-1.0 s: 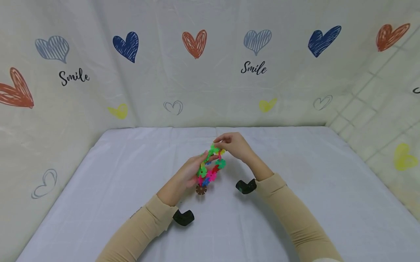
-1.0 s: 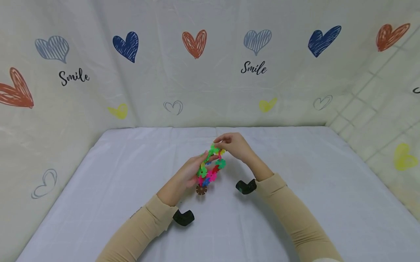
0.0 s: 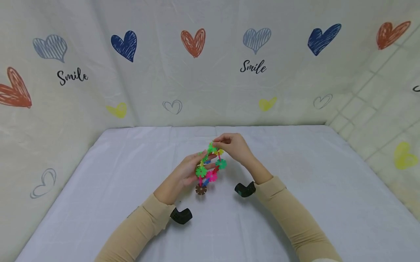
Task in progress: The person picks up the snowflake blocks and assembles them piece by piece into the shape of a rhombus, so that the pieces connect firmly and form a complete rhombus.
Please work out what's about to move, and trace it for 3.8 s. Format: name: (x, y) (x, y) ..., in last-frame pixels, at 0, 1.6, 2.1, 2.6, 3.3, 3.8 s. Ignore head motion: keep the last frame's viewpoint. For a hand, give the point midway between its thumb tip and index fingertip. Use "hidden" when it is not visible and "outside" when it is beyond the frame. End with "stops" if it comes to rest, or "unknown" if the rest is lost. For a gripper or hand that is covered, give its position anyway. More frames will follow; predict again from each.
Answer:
blue snowflake block: (207, 162) (208, 159) (218, 143) (211, 137) (213, 145) (213, 147)
left hand: (215, 152) (206, 149) (210, 150) (214, 151) (215, 154) (213, 154)
right hand: (218, 144) (214, 153) (225, 143) (219, 136) (218, 142) (219, 144)

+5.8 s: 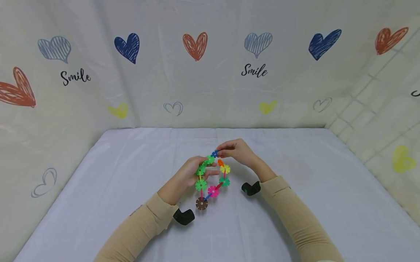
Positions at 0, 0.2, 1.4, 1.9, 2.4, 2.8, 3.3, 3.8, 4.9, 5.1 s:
multicolored snowflake block rhombus assembly: (211, 180) (211, 180) (196, 169) (192, 166) (183, 161) (187, 163) (200, 169) (204, 171) (207, 171) (207, 173)
blue snowflake block: (215, 154) (214, 155) (196, 142) (189, 140) (179, 136) (184, 138) (198, 143) (203, 145) (206, 146) (206, 146)
orange snowflake block: hidden hidden (200, 162) (200, 162) (202, 161) (204, 158) (214, 143) (210, 139) stops
left hand: (216, 159) (215, 159) (198, 146) (191, 144) (181, 141) (187, 143) (202, 148) (207, 147) (211, 148) (212, 148)
right hand: (223, 152) (223, 153) (218, 154) (212, 159) (207, 162) (211, 158) (220, 141) (216, 137) stops

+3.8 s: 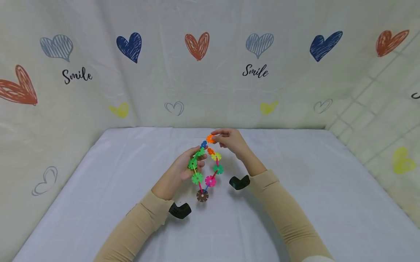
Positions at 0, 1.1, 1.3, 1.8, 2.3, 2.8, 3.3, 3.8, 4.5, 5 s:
right hand: (217, 137) (217, 138) (217, 138) (218, 141) (218, 141) (222, 140) (221, 152) (219, 149) stops

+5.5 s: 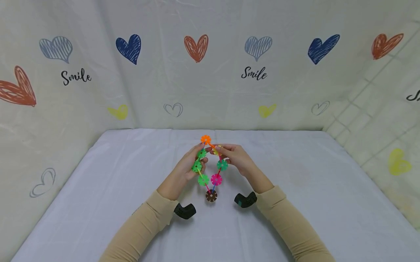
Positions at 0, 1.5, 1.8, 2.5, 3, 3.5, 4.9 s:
multicolored snowflake block rhombus assembly: (210, 168) (213, 171) (214, 172) (215, 175) (215, 176) (213, 176) (214, 172)
blue snowflake block: (204, 146) (207, 151) (207, 151) (205, 154) (206, 155) (206, 155) (210, 151)
orange snowflake block: (206, 140) (207, 144) (208, 145) (206, 148) (207, 149) (206, 148) (211, 145)
right hand: (220, 148) (222, 152) (222, 152) (220, 157) (220, 157) (219, 156) (223, 153)

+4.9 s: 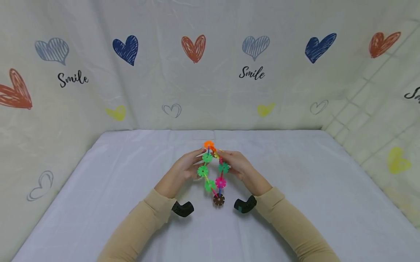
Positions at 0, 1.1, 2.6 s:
left hand: (211, 151) (203, 154) unknown

